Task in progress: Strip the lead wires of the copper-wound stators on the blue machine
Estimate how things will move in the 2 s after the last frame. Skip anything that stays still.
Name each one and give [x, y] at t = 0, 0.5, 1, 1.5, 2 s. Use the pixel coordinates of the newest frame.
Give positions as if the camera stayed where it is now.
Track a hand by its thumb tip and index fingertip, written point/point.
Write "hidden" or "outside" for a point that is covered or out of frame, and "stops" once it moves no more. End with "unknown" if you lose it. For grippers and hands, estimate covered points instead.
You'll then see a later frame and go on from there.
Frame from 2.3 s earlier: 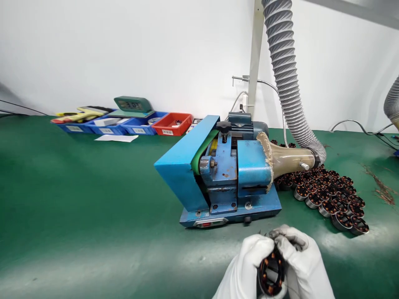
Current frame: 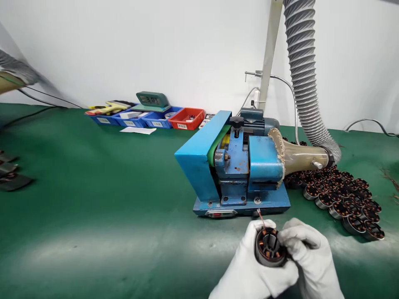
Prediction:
copper-wound stator: [271, 247] [271, 248] [272, 249] [264, 199] [267, 195]
right hand: [290, 245]/[286, 243] [303, 227]/[298, 226] [313, 212]/[304, 209] [259, 201]/[264, 191] [261, 195]/[264, 189]

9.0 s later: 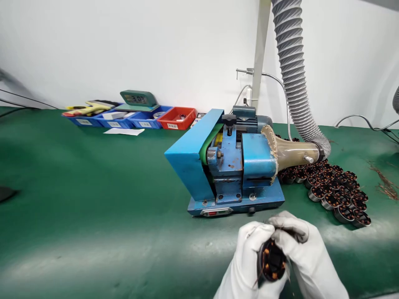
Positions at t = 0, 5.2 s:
right hand: [273, 236]/[272, 228] [314, 202]/[315, 191]

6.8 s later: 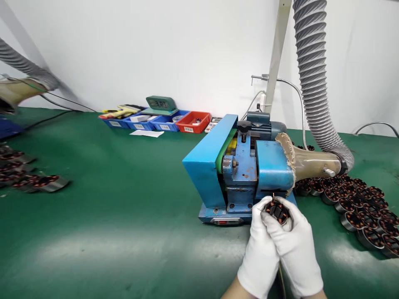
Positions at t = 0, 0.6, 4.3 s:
copper-wound stator: [276, 214] [282, 242] [278, 286]
left hand: [273, 216]/[268, 203] [286, 248]/[275, 219] [289, 294]/[274, 244]
right hand: [263, 213]/[271, 200] [271, 244]/[279, 223] [311, 251]/[302, 243]

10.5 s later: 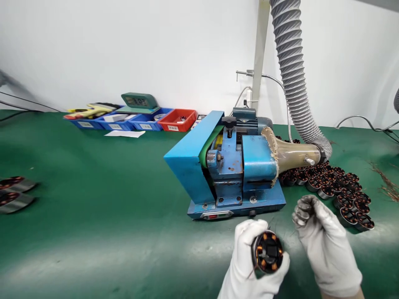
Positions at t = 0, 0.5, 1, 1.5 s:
copper-wound stator: [268, 252] [261, 198] [262, 194] [256, 250]
left hand: [274, 253]/[263, 226] [265, 197]/[253, 191] [269, 195]/[257, 187] [254, 228]/[254, 241]
right hand: [307, 209]/[301, 206] [252, 197]/[257, 191] [255, 193]/[259, 189] [276, 234]/[278, 239]

